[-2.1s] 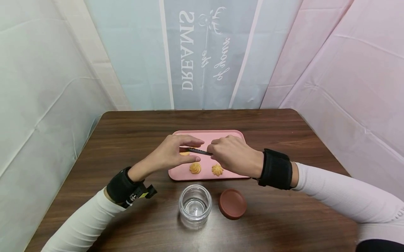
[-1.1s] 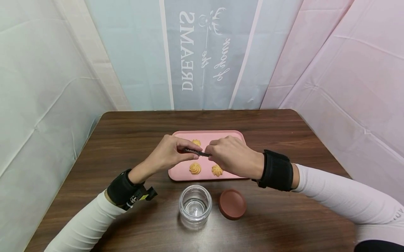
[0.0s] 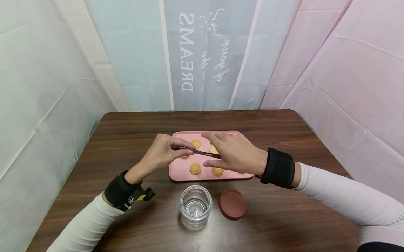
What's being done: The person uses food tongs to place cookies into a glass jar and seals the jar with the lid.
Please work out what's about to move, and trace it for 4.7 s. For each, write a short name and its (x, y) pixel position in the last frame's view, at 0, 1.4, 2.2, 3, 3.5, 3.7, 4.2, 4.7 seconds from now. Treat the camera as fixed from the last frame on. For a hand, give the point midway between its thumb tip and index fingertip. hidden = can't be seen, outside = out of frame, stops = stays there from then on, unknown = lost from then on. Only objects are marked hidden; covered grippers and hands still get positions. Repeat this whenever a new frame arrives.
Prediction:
dark metal food tongs: (207, 154) (207, 151) (206, 153) (207, 153) (210, 151) (212, 151) (216, 149) (220, 146)
left hand: (196, 153) (191, 150) (192, 152) (192, 153) (181, 141) (177, 138) (171, 145) (174, 157)
right hand: (207, 151) (210, 152) (218, 160) (219, 161) (224, 161) (226, 160) (231, 158) (236, 154)

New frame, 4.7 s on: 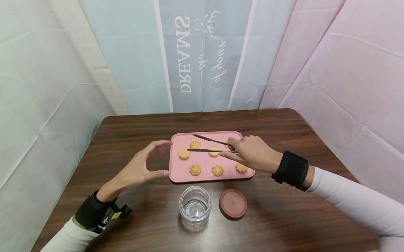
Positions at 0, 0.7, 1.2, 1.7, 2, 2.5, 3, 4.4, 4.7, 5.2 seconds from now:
dark metal food tongs: (217, 146) (219, 145) (222, 147) (222, 150) (222, 152) (221, 159) (221, 165) (217, 169) stops
left hand: (171, 159) (178, 181) (182, 190) (188, 201) (191, 204) (193, 206) (195, 208) (197, 211) stops
right hand: (233, 155) (236, 154) (238, 155) (237, 158) (235, 161) (234, 167) (232, 172) (228, 176) stops

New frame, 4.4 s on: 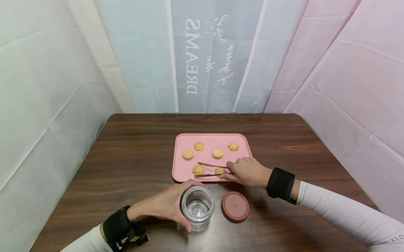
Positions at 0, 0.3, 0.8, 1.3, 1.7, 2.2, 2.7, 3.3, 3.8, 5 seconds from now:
dark metal food tongs: (221, 171) (221, 171) (221, 171) (221, 171) (221, 171) (222, 168) (223, 163) (225, 159) (227, 158) (230, 168)
swirled butter cookie: (198, 170) (198, 170) (199, 170) (199, 169) (199, 168) (199, 165) (200, 160) (200, 155) (201, 153) (202, 164)
right hand: (232, 178) (231, 178) (231, 179) (231, 178) (231, 178) (233, 175) (235, 171) (238, 167) (241, 167) (248, 177)

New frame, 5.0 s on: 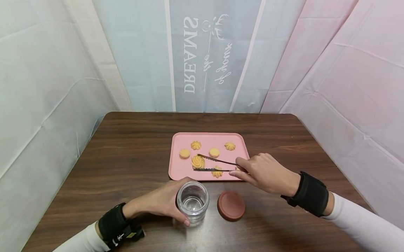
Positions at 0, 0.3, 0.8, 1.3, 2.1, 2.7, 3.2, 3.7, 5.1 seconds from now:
dark metal food tongs: (225, 167) (226, 175) (226, 186) (226, 191) (226, 189) (227, 180) (232, 171) (235, 167) (240, 162)
swirled butter cookie: (198, 162) (197, 171) (195, 186) (194, 193) (196, 206) stops
right hand: (243, 175) (244, 183) (244, 194) (243, 199) (244, 197) (245, 189) (249, 179) (251, 176) (256, 171)

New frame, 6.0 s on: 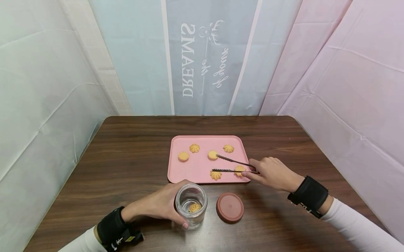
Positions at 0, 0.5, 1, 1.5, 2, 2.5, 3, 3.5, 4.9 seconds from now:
dark metal food tongs: (240, 167) (239, 172) (238, 174) (238, 176) (237, 176) (237, 176) (237, 176) (238, 175) (236, 170)
flower-shaped butter cookie: (216, 174) (216, 174) (216, 174) (216, 174) (216, 174) (215, 174) (215, 174) (215, 173) (212, 165)
right hand: (254, 175) (253, 179) (250, 181) (249, 183) (249, 184) (250, 184) (251, 184) (250, 184) (251, 179)

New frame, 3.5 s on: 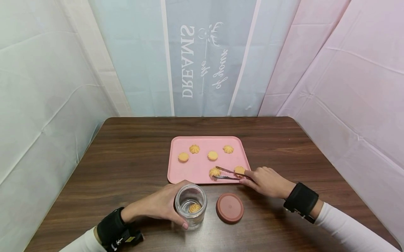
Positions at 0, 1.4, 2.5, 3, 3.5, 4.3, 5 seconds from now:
dark metal food tongs: (237, 176) (235, 170) (232, 175) (228, 183) (226, 190) (227, 185) (232, 177)
flower-shaped butter cookie: (215, 173) (211, 166) (203, 172) (198, 183) (194, 192) (182, 206) (182, 206)
right hand: (250, 184) (250, 179) (248, 184) (246, 191) (244, 198) (245, 194) (247, 185)

